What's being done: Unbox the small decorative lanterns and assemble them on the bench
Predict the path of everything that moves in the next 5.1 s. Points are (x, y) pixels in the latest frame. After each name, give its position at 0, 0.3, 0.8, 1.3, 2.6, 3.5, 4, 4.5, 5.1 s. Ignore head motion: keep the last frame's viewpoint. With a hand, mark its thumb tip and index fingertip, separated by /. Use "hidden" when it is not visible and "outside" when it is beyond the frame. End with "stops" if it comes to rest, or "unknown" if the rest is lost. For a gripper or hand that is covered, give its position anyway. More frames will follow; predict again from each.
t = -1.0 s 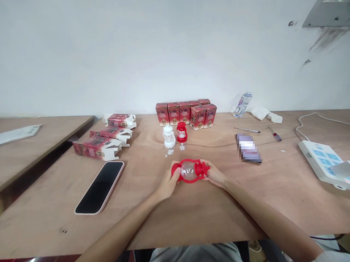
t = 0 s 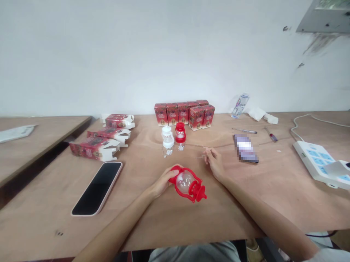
red mini lantern: (188, 183) (180, 173) (178, 167) (177, 167) (175, 164) (174, 163) (176, 165) (176, 166) (177, 168)
thin wire lantern handle: (207, 154) (197, 146) stops
small white battery cover: hidden hidden (180, 166) (183, 168) (180, 164) (194, 149) stops
left hand: (180, 170)/(183, 173) (176, 170)/(178, 163) (181, 171)/(178, 157) (179, 170)/(181, 160) (177, 167)/(176, 157) (175, 165)/(174, 155) (178, 168)/(177, 156) (177, 168)/(179, 159) (179, 171)/(181, 160)
right hand: (206, 148)/(204, 154) (197, 144)/(195, 144) (190, 162)/(186, 160) (186, 166)/(183, 167) (183, 167)/(180, 165) (197, 145)/(197, 148) (183, 166)/(181, 166) stops

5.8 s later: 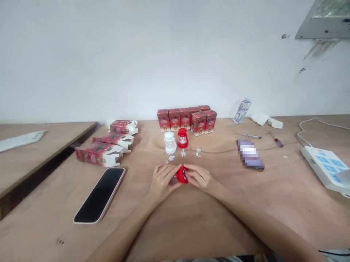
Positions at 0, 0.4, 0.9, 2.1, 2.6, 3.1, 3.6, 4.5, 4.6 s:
red mini lantern: (180, 175) (181, 176) (180, 175) (181, 176) (180, 169) (190, 156) (201, 141) (194, 136) (194, 136)
left hand: (183, 179)/(183, 166) (183, 179)/(184, 168) (183, 178)/(182, 167) (183, 180)/(183, 168) (181, 173)/(179, 162) (195, 156)/(195, 157) (202, 141)/(206, 146) (199, 136)/(200, 139) (199, 136)/(201, 138)
right hand: (188, 177)/(185, 176) (189, 174)/(187, 174) (189, 176)/(185, 175) (190, 175)/(187, 176) (188, 169)/(184, 166) (194, 155)/(192, 157) (197, 157)/(195, 157) unknown

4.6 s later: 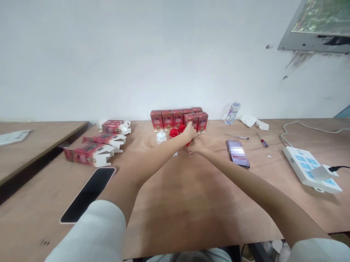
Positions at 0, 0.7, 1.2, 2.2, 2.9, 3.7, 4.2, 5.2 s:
red printed lantern box: (157, 121) (157, 121) (157, 121) (152, 110) (180, 168) (176, 170) (177, 169) (148, 160)
left hand: (190, 137)/(192, 139) (186, 128)/(187, 117) (158, 117)/(154, 104) (155, 112)/(148, 101) (179, 179)/(181, 154) (174, 177)/(173, 162) (169, 175)/(175, 165) (145, 158)/(149, 154)
right hand: (183, 138)/(183, 138) (190, 149)/(185, 149) (188, 164)/(196, 154) (195, 150)/(193, 146) (184, 174)/(187, 155) (197, 169)/(193, 171) (188, 168)/(188, 171) (202, 144)/(205, 139)

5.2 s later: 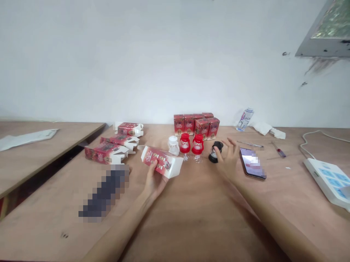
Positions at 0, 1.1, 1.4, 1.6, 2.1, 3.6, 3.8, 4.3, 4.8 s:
red printed lantern box: (162, 162) (168, 168) (170, 169) (173, 170) (173, 167) (133, 145) (113, 133) (107, 124) (112, 135)
left hand: (159, 160)/(162, 156) (168, 167)/(169, 166) (171, 169)/(169, 167) (176, 171)/(170, 166) (172, 174)/(168, 165) (139, 146)/(133, 146) (114, 129)/(118, 128) (100, 120)/(105, 123) (118, 127)/(109, 125)
right hand: (215, 150)/(218, 145) (188, 184)/(193, 179) (189, 181)/(191, 168) (187, 184)/(188, 172) (192, 185)/(190, 171) (195, 181)/(191, 181) (199, 180)/(196, 178) (233, 158)/(230, 153) (216, 150)/(216, 141)

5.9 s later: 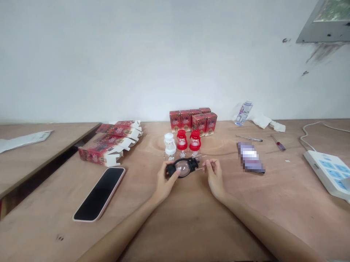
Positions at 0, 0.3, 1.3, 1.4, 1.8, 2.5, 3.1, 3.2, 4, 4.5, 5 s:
black mini lantern: (182, 168) (187, 172) (175, 166) (171, 167) (179, 172) (178, 172) (177, 172) (178, 171) (180, 175) (181, 175) (182, 177)
thin wire lantern handle: (201, 162) (203, 164) (213, 153) (214, 151) (206, 155) (203, 160) (209, 153) stops
small white battery cover: hidden hidden (164, 164) (163, 163) (180, 173) (181, 172) (181, 171) (181, 171) (184, 175) (185, 175) (186, 177)
left hand: (180, 171)/(176, 166) (184, 175)/(179, 169) (175, 167)/(165, 158) (175, 167)/(164, 157) (182, 176)/(180, 164) (181, 173)/(180, 164) (179, 172)/(178, 164) (180, 173)/(179, 164) (183, 177)/(181, 167) stops
right hand: (206, 162)/(206, 165) (204, 162)/(204, 162) (219, 151)/(219, 152) (216, 151)/(215, 152) (208, 160)/(206, 156) (201, 164)/(199, 165) (209, 154)/(205, 153) (203, 159)/(200, 158) (188, 180)/(182, 179) (189, 180)/(186, 182) (190, 181)/(188, 183)

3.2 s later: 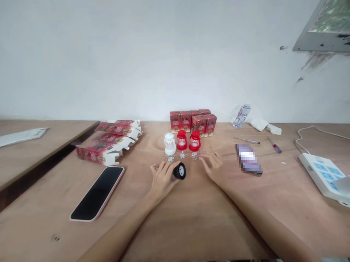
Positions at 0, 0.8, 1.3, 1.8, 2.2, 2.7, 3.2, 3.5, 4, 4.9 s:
small white battery cover: (182, 170) (185, 174) (186, 174) (187, 176) (191, 170) (208, 152) stops
left hand: (180, 172)/(179, 163) (183, 176)/(182, 167) (184, 177)/(183, 167) (185, 177)/(183, 168) (182, 172)/(179, 164) (181, 173)/(179, 161) (184, 177)/(184, 165) stops
right hand: (203, 159)/(200, 158) (188, 180)/(183, 178) (190, 179)/(186, 181) (190, 180)/(188, 182) (194, 173)/(192, 175) (211, 151)/(211, 154) (187, 174)/(186, 175) (189, 174)/(185, 175) stops

